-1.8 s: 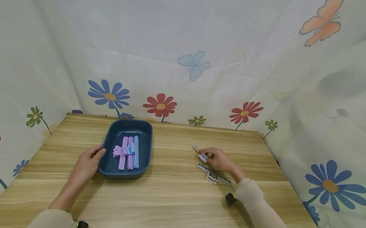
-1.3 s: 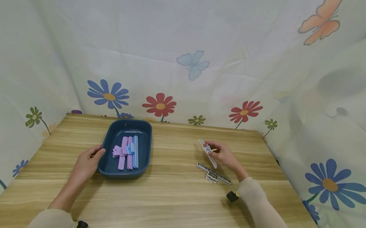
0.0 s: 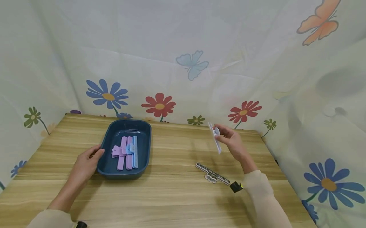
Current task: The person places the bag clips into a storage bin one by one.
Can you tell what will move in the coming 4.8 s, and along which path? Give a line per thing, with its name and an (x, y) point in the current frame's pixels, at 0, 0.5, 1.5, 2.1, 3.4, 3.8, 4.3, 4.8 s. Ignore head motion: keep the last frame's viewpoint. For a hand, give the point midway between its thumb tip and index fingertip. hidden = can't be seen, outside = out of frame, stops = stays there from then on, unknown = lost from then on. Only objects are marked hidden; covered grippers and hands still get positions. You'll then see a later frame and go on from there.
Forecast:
short black-and-white bag clip: (215, 137) (222, 123) (215, 121) (200, 120) (160, 121) (146, 122) (140, 120) (137, 118)
right hand: (211, 130) (218, 116) (212, 114) (195, 113) (155, 114) (143, 114) (137, 111) (134, 110)

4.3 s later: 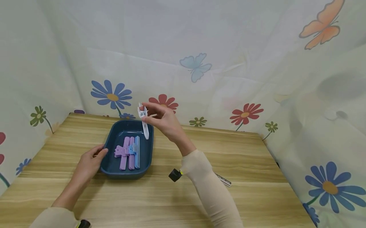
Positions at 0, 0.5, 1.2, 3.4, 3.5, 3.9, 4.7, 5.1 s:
short black-and-white bag clip: (144, 120) (141, 119) (140, 130) (143, 152) stops
right hand: (141, 112) (138, 110) (136, 123) unknown

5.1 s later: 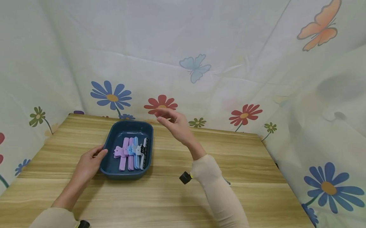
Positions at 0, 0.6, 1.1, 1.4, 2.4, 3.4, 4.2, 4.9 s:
right hand: (154, 115) (173, 114) (188, 116) (199, 117) (223, 124) (235, 128) (235, 128) (229, 135)

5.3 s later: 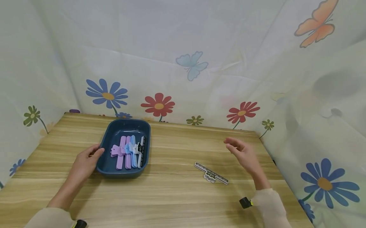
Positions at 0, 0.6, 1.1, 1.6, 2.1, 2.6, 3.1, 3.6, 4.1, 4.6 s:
right hand: (221, 141) (212, 154) (208, 164) (205, 172) (204, 175) (203, 175) (204, 174) (200, 176) (200, 173) (201, 172)

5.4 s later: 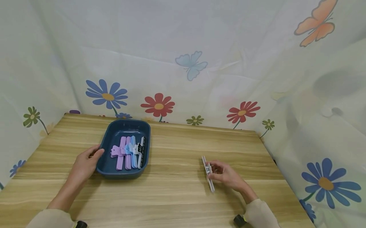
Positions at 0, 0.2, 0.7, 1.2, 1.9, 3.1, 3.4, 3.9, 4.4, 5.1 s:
long piano-pattern bag clip: (208, 172) (209, 170) (211, 164) (214, 157) (221, 139) (222, 135) (217, 134) (208, 134) (198, 132) (177, 131)
right hand: (202, 168) (203, 166) (205, 159) (208, 152) (215, 135) (216, 131) (212, 131) (203, 131) (193, 129) (172, 128)

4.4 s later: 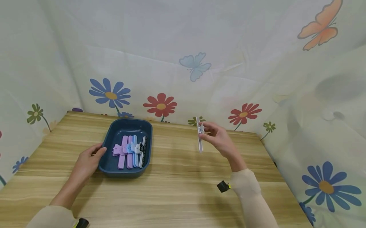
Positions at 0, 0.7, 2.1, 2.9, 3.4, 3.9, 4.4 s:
long piano-pattern bag clip: (200, 133) (179, 132) (144, 126) (143, 134) (143, 140) (145, 146) (142, 151)
right hand: (195, 129) (174, 128) (141, 122) (140, 130) (140, 136) (142, 140) (144, 142)

